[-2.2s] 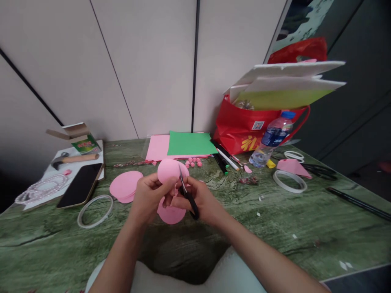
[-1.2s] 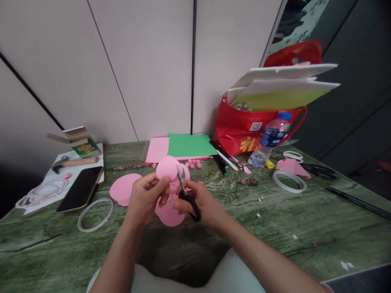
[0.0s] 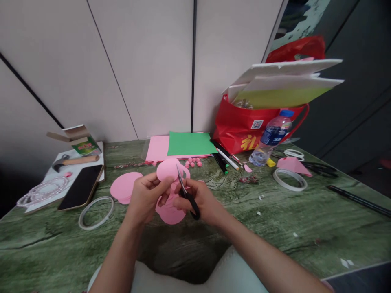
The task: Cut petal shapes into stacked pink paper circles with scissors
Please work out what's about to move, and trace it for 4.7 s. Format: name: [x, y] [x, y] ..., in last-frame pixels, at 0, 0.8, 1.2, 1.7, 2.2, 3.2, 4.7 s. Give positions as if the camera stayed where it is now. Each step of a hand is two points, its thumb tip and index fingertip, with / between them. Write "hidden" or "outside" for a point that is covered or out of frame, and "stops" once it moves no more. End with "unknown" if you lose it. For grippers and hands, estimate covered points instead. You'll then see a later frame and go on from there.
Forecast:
left hand: [175, 179]/[169, 188] [172, 177]/[168, 188] [171, 177]/[168, 186] [167, 173]/[166, 181] [175, 178]/[169, 186] [170, 175]/[166, 184] [168, 174]/[164, 185]

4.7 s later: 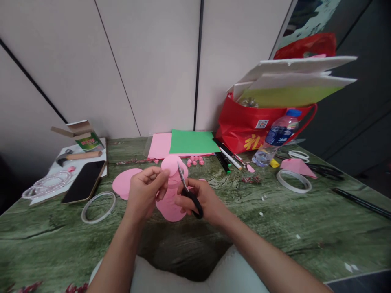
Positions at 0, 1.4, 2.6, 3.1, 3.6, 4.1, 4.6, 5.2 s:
black-handled scissors: [189, 193] [189, 193] [188, 194] [188, 194] [187, 195] [191, 195] [199, 178] [205, 174]
pink paper circle: [173, 168] [170, 168] [172, 169] [170, 168] [170, 172] [174, 182] [178, 215] [178, 215]
small pink paper offcut: hidden hidden hidden hidden hidden hidden [173, 174] [194, 178]
left hand: [169, 171]/[166, 182] [169, 172]/[167, 181] [174, 175]/[170, 184] [167, 170]/[167, 175] [171, 173]/[170, 180] [174, 176]/[172, 181] [173, 174]/[171, 179] [158, 173]/[159, 170]
right hand: [171, 204]/[180, 195] [171, 203]/[180, 196] [171, 206]/[179, 194] [171, 205]/[179, 197] [172, 209]/[177, 195] [175, 203]/[178, 197] [185, 178]/[189, 181] [192, 174]/[198, 168]

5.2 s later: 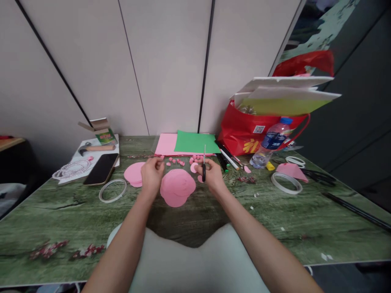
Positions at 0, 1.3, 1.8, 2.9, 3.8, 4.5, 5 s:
black-handled scissors: [204, 167] [211, 164] [206, 165] [192, 176] stops
pink paper circle: [135, 173] hidden [190, 164] [174, 157] [172, 155] stops
small pink paper offcut: [194, 168] hidden hidden [208, 172] stops
right hand: [193, 165]/[198, 162] [201, 159]/[204, 159] [192, 163]/[197, 161] [179, 178]/[183, 173] [177, 183]/[183, 178] stops

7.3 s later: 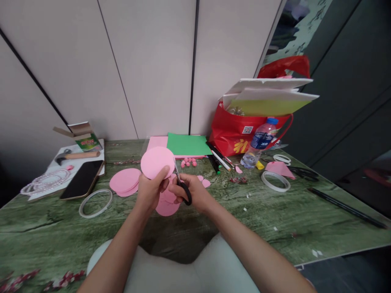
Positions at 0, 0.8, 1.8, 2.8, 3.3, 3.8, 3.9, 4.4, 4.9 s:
pink paper circle: [158, 163] [161, 164] [161, 160] [164, 161] [165, 160] stops
left hand: [170, 168]/[166, 172] [175, 173]/[171, 179] [173, 170]/[170, 181] [175, 173]/[170, 181] [174, 171]/[167, 184] [177, 174]/[172, 183] [177, 174]/[172, 183] [176, 174]/[170, 184] [174, 171]/[167, 182]
right hand: [167, 189]/[175, 189] [168, 191]/[174, 185] [168, 187]/[175, 188] [170, 186]/[176, 184] [171, 184]/[176, 187] [171, 186]/[176, 182] [171, 186]/[177, 181] [170, 184]/[177, 181] [172, 182]/[177, 184]

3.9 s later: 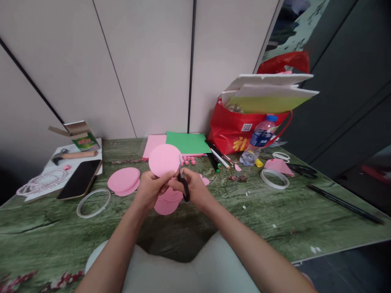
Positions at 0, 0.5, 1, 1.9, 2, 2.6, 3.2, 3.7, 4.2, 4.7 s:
left hand: [175, 173]/[170, 182] [174, 173]/[168, 183] [172, 170]/[165, 181] [174, 172]/[170, 178] [174, 172]/[169, 179] [172, 171]/[164, 181] [170, 169]/[164, 181] [173, 172]/[165, 182] [172, 171]/[163, 182] [168, 167]/[164, 178]

